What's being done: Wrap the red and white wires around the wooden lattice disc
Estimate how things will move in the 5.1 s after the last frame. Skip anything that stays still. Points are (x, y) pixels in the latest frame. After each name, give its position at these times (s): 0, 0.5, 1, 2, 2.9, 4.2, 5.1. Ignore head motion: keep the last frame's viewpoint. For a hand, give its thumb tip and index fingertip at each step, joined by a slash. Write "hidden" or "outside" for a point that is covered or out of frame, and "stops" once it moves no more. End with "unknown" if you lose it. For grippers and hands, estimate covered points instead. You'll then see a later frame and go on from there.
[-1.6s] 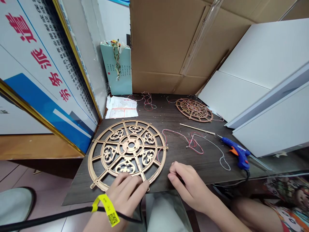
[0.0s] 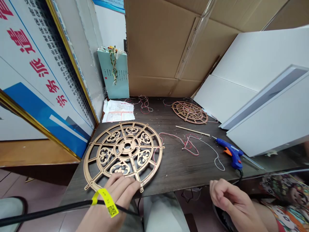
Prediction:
large wooden lattice disc: (127, 147) (139, 143) (139, 137) (136, 133) (137, 135) stops
left hand: (124, 190)/(140, 185) (132, 178)/(143, 186) unknown
right hand: (218, 194)/(220, 204) (170, 172)/(167, 164) (159, 165)/(157, 165) (163, 156)/(166, 166) (154, 160)/(153, 162) (153, 163)/(153, 165) (155, 162)/(149, 160)

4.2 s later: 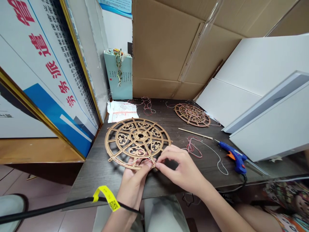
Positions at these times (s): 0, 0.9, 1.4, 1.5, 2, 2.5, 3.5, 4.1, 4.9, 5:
large wooden lattice disc: (140, 137) (139, 137) (140, 137) (141, 137) (140, 135) (136, 136) (141, 132) (142, 132) (144, 132) (145, 132)
red and white wires: (190, 147) (190, 146) (191, 146) (191, 146) (191, 146) (190, 147) (191, 146) (191, 147) (197, 147) (198, 147)
left hand: (153, 160)/(145, 148) (155, 160)/(143, 147) (157, 161)/(145, 149) (158, 161)/(145, 150) (151, 162)/(124, 152) (150, 167)/(144, 166) (151, 164)/(151, 162) (150, 162)/(150, 163) unknown
right hand: (157, 164)/(157, 167) (159, 164)/(153, 161) (160, 164)/(155, 167) (160, 164)/(156, 166) (157, 163)/(154, 162) (154, 164)/(154, 161) (153, 160)/(152, 167) (158, 177)/(147, 168) (241, 152)/(246, 168) (231, 149)/(241, 164)

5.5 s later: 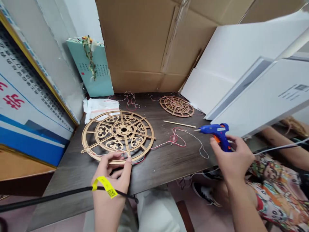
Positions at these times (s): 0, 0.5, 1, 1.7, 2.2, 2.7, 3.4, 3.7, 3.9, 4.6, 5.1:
blue hot glue gun: (218, 132) (162, 144) (159, 145) stops
right hand: (209, 139)/(221, 137) (162, 152)/(166, 145) (160, 154)/(162, 147) (160, 154)/(162, 148) stops

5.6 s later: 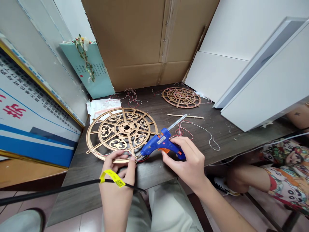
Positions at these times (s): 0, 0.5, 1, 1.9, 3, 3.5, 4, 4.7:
blue hot glue gun: (162, 142) (162, 142) (218, 129) (226, 121) (225, 129) stops
red and white wires: (180, 131) (180, 131) (180, 131) (179, 131) (176, 132) (173, 134) stops
left hand: (135, 155)/(123, 152) (134, 156)/(122, 152) (135, 156)/(122, 151) (137, 156)/(124, 151) (127, 156)/(123, 153) (129, 156)/(125, 153) stops
right hand: (167, 149)/(170, 143) (166, 149)/(169, 143) (214, 139)/(224, 132) (222, 121)/(233, 127) (136, 151)/(136, 149) (137, 156)/(140, 156) (141, 158)/(144, 158) (143, 158)/(137, 159)

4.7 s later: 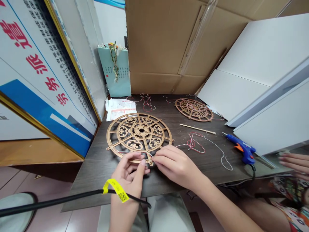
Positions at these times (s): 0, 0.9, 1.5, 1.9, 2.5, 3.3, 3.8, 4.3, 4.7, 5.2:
left hand: (147, 159)/(139, 155) (145, 159)/(151, 157) (144, 161)/(151, 159) (144, 161)/(152, 158) (145, 161)/(151, 160) (145, 161)/(152, 160) (145, 161)/(152, 159) (145, 162)/(151, 160) (144, 162)/(151, 161) (144, 162)/(150, 163)
right hand: (158, 162)/(152, 162) (157, 159)/(151, 159) (158, 159)/(157, 161) (155, 163)/(155, 163) (156, 160)/(156, 162) (157, 159)/(154, 162) (159, 157)/(157, 159) (168, 161)/(166, 160) (184, 170)/(184, 173) (180, 169)/(183, 175)

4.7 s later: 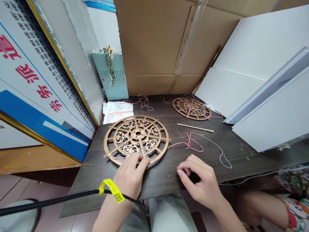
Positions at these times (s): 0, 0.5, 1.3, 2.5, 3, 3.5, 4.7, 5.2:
right hand: (181, 170)/(181, 174) (178, 169)/(180, 176) (176, 170)/(179, 177) stops

